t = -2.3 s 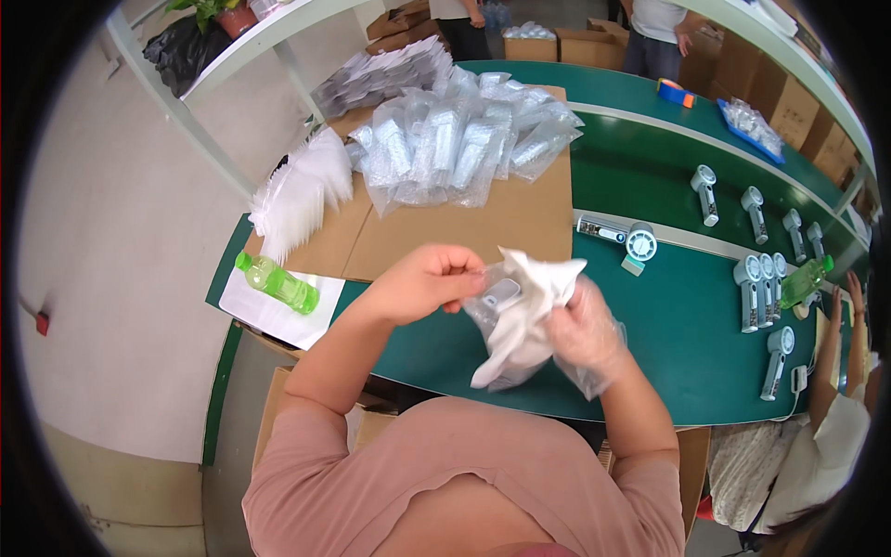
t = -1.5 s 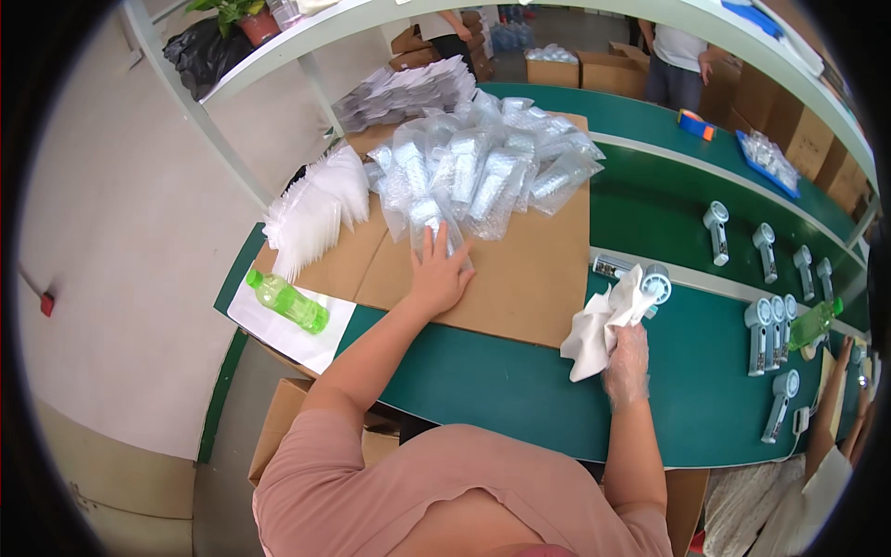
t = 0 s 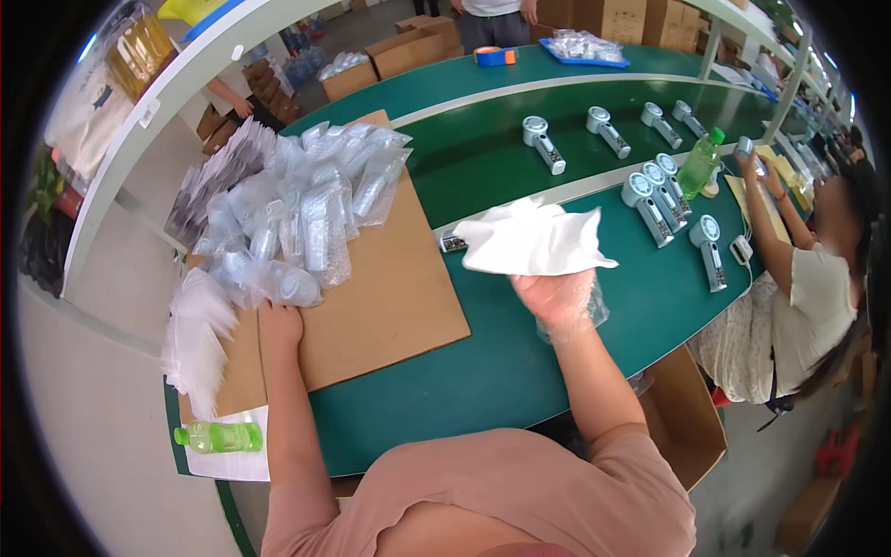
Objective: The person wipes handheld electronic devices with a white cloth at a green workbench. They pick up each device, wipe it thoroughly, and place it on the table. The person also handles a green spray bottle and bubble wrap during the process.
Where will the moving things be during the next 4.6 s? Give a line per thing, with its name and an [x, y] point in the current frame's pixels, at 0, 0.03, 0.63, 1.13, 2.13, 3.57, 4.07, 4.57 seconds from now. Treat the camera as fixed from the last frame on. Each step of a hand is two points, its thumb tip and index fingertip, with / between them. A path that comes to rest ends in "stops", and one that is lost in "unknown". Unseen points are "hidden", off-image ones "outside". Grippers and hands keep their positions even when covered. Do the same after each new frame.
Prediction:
white cloth: [535, 240] [547, 236] [516, 165] [555, 156] [408, 292] [436, 301] [439, 300] [434, 306]
light blue handheld fan: [543, 143] [543, 143] [523, 138] [553, 128] [408, 341] [441, 246] [440, 242] [431, 248]
left hand: [291, 297]/[276, 285] [295, 302]/[280, 290] [330, 345]/[310, 329] [326, 347]/[308, 334] [416, 365]/[395, 342] [325, 334]/[328, 328] [235, 325]/[231, 334] [226, 320]/[230, 324]
right hand: [592, 225]/[550, 209] [605, 224]/[564, 205] [522, 153]/[529, 148] [580, 154]/[565, 148] [413, 317]/[402, 288] [433, 313]/[440, 296] [434, 306]/[441, 284] [431, 312]/[434, 298]

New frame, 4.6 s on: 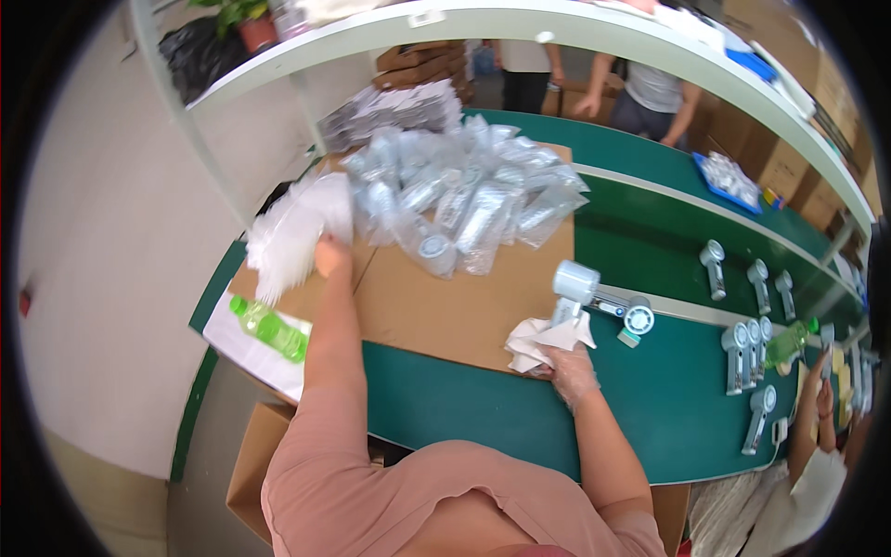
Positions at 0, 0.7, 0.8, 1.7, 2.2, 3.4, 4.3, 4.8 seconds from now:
white cloth: [543, 341] [538, 348] [537, 346] [515, 378] [501, 381] [512, 355] [529, 407] [567, 347]
light blue handheld fan: [572, 294] [557, 297] [555, 296] [488, 336] [476, 335] [519, 302] [486, 378] [444, 195]
bubble wrap bag: [331, 206] [430, 293] [430, 293] [410, 312] [413, 299] [508, 277] [488, 382] [444, 195]
left hand: [336, 235]/[336, 240] [476, 337]/[461, 332] [476, 337]/[461, 331] [451, 322]/[452, 322] [457, 307]/[456, 309] [508, 326]/[504, 313] [488, 342]/[485, 348] [430, 172]/[429, 178]
right hand: [539, 345]/[546, 335] [540, 346]/[537, 340] [540, 346]/[538, 340] [514, 362]/[514, 358] [499, 359]/[494, 362] [534, 337]/[524, 337] [526, 405]/[521, 381] [593, 343]/[591, 309]

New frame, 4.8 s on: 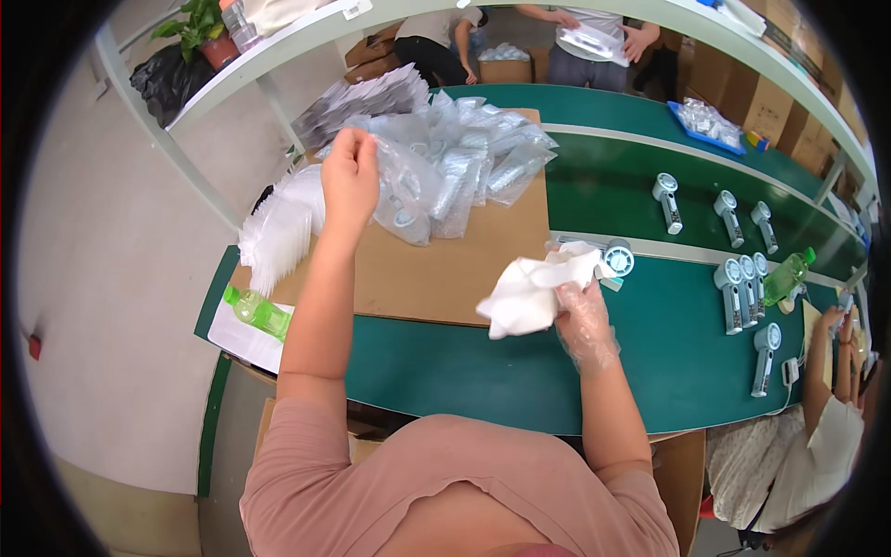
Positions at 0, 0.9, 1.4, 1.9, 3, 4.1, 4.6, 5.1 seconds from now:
white cloth: [535, 291] [600, 266] [695, 160] [648, 189] [582, 253] [516, 284] [514, 301] [516, 303]
light blue handheld fan: [404, 167] [385, 181] stops
light blue handheld fan: [668, 201] [668, 201] [668, 201] hidden [511, 307] [497, 328] stops
bubble wrap bag: [404, 167] [388, 181] stops
left hand: [378, 146]/[379, 151] [462, 290]/[461, 288] [463, 297]/[462, 295] [465, 297]/[462, 297] [495, 343]/[492, 318] [498, 349]/[488, 324] stops
right hand: [557, 282]/[555, 250] [635, 256]/[610, 238] [685, 143]/[695, 138] [648, 177]/[653, 167] [589, 261]/[580, 250] [512, 320]/[512, 286] [532, 289]/[531, 270] [533, 292]/[536, 275]

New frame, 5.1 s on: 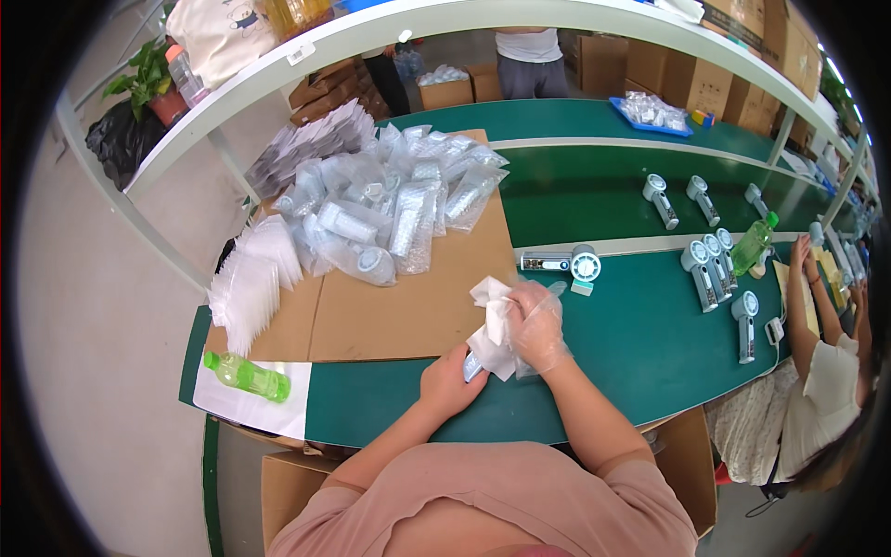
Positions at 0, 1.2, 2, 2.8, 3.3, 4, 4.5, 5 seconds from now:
white cloth: [494, 326] [490, 323] [480, 312] [465, 337] [493, 331] [499, 325] [492, 338] [479, 352]
light blue handheld fan: [480, 355] [479, 346] [489, 332] [500, 285] [525, 270] [532, 269] [510, 276] [485, 292]
bubble wrap bag: hidden hidden hidden hidden hidden [275, 253] [380, 310] [386, 311]
left hand: [486, 372]/[471, 348] [483, 372]/[466, 348] [482, 370]/[470, 340] [502, 374]/[503, 369] [319, 289]/[309, 278] [296, 284]/[288, 276] [412, 327]/[408, 331] [434, 341]/[416, 339]
right hand: [508, 312]/[509, 295] [492, 321]/[482, 309] [523, 290]/[501, 285] [480, 330]/[479, 318] [508, 301]/[508, 296] [512, 302]/[509, 295] [501, 314]/[497, 304] [481, 347]/[483, 319]

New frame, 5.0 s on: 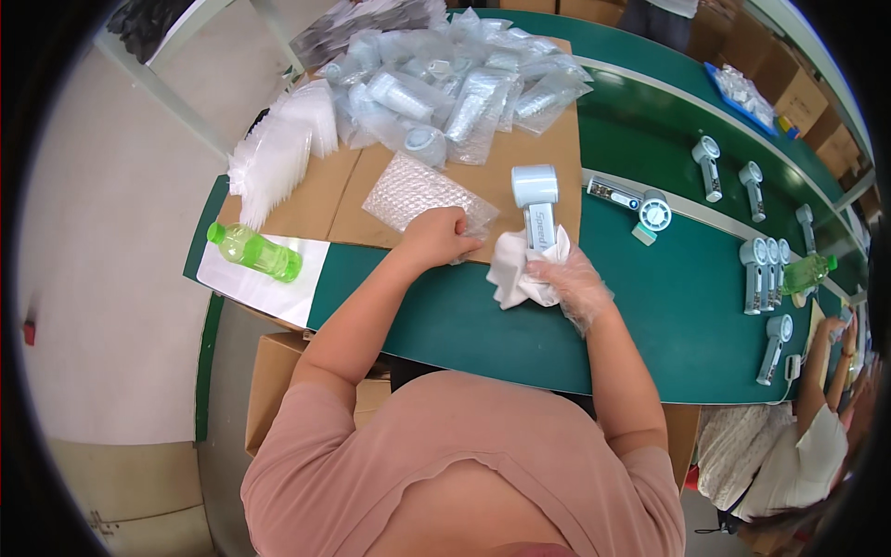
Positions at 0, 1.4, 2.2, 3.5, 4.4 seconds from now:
white cloth: [522, 269] [511, 306] [522, 271] [538, 310] [571, 247]
light blue handheld fan: [537, 205] [485, 244] [533, 201] [526, 236] [437, 53]
bubble wrap bag: [427, 199] [413, 208] [522, 125] [496, 211] [437, 53]
left hand: [473, 243]/[453, 237] [460, 218]/[460, 218] [503, 215]/[501, 198] [499, 225]/[503, 217] [389, 32]/[395, 38]
right hand: [527, 264]/[535, 234] [502, 267]/[507, 265] [548, 227]/[526, 233] [544, 253]/[528, 256] [609, 228]/[595, 206]

